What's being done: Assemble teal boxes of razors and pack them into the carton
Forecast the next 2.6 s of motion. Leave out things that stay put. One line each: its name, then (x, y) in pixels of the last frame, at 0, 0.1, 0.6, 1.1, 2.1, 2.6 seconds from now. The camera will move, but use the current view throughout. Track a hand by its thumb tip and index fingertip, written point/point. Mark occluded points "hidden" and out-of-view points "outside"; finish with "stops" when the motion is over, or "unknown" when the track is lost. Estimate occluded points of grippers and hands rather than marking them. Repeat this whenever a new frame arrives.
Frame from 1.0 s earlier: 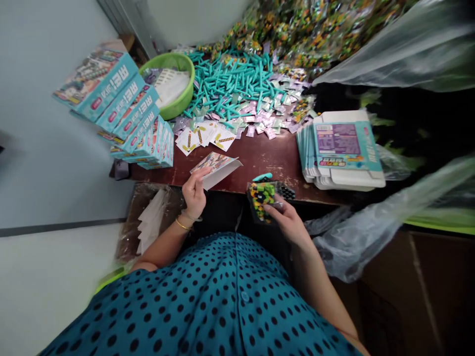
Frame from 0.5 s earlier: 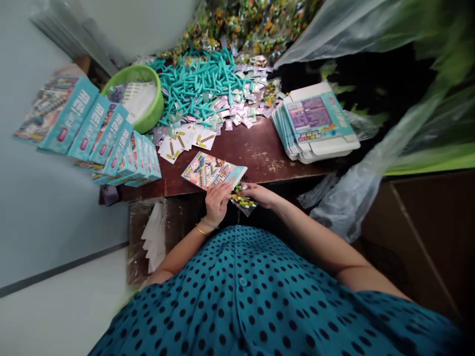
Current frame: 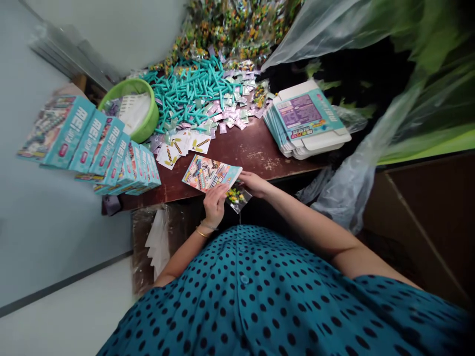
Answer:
teal printed box: (212, 175) (207, 173) (220, 154) (216, 154) (216, 162) (220, 159)
left hand: (222, 193)/(229, 186) (214, 188)/(222, 180) (191, 149)/(204, 149) (199, 154)/(204, 147) (205, 153)/(210, 148) (214, 162)/(211, 149)

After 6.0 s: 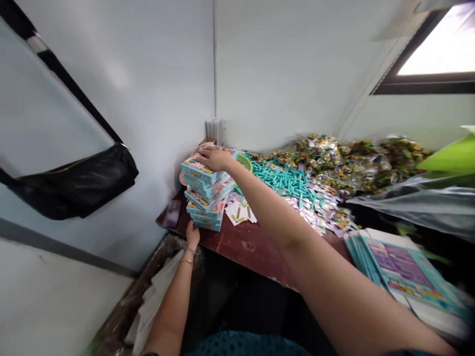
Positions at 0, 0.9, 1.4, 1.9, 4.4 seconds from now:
teal printed box: (204, 165) (213, 156) stops
teal and purple folding box: (405, 272) (405, 272) (405, 272) (394, 270) (311, 317)
left hand: (198, 226)/(198, 217) (241, 264)/(247, 255) (339, 274)/(328, 257) (330, 287)/(321, 279) (341, 308)/(336, 296)
right hand: (196, 157)/(197, 154) (343, 250)/(347, 238) (362, 277)/(357, 277) (412, 261)/(421, 255) (348, 315)/(333, 296)

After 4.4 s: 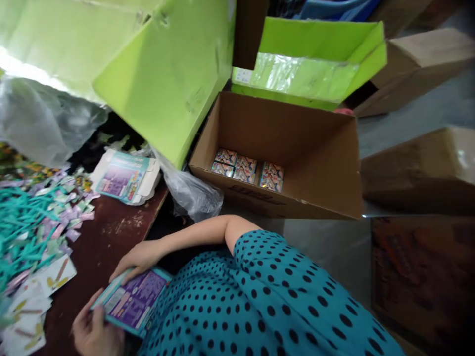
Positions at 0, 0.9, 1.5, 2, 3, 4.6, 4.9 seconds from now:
teal and purple folding box: (135, 300) (143, 311) (138, 310) (135, 261) hidden (149, 163) (149, 163)
stack of teal boxes: outside outside outside outside outside (50, 305) (77, 291)
left hand: (107, 300)/(103, 295) (86, 345)/(101, 330) outside/(79, 349) (124, 293)/(98, 292) outside outside outside
right hand: (123, 282)/(115, 281) (129, 310)/(119, 309) (121, 323)/(118, 305) (118, 273)/(115, 256) unknown

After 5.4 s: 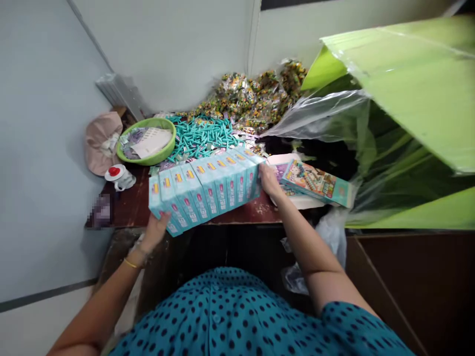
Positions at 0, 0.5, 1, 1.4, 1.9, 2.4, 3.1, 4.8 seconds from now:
stack of teal boxes: (206, 190) (219, 180) (235, 161) stops
white sticker backing sheet: hidden hidden hidden hidden (150, 142) (149, 144) (143, 239) (108, 299)
left hand: (173, 210)/(171, 200) (210, 214)/(186, 200) (232, 199)/(219, 180) (231, 203)/(221, 183) (184, 210)/(175, 198) (145, 151)/(134, 148) (138, 245)/(131, 231) (77, 335)/(76, 333)
right hand: (257, 164)/(249, 163) (260, 144)/(254, 147) (247, 130)/(259, 123) (236, 131)/(250, 122) (266, 177)/(272, 164) (264, 212)/(264, 200) (159, 235)/(159, 237) unknown

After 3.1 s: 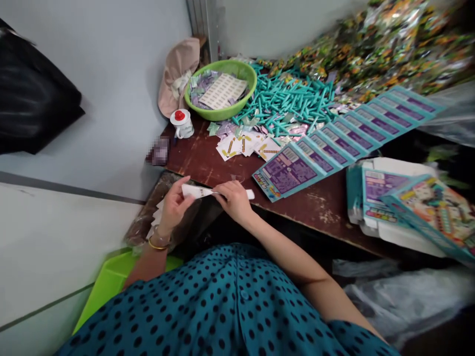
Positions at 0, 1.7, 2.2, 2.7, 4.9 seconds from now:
white sticker backing sheet: (208, 192) (153, 218) hidden hidden (176, 209)
sheet of seal stickers: (223, 91) (223, 91) (223, 91) (221, 87) (192, 166)
left hand: (194, 193)/(191, 177) (132, 229)/(131, 228) (190, 125)/(192, 120) (201, 84)/(201, 85) (163, 169)/(167, 171)

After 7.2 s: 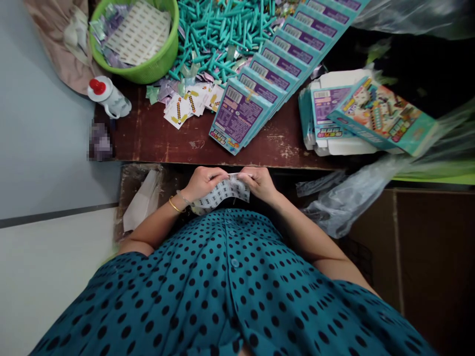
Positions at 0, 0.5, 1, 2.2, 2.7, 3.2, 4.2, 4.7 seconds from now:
sheet of seal stickers: (221, 193) (222, 194) (224, 191) (208, 175) (213, 175) (217, 169) (228, 172) (233, 177)
left hand: (228, 176)/(229, 181) (230, 176)/(231, 180) (232, 175)/(233, 180) (218, 149)/(217, 157) (222, 150)/(221, 160) (226, 148)/(227, 155) (230, 153)/(232, 154) (236, 152)/(235, 158)
right hand: (236, 173)/(240, 186) (237, 173)/(240, 179) (249, 173)/(246, 168) (260, 87)/(282, 29) (292, 53)/(299, 40) (236, 119)/(236, 103) (248, 150)/(246, 151) (253, 150)/(250, 146)

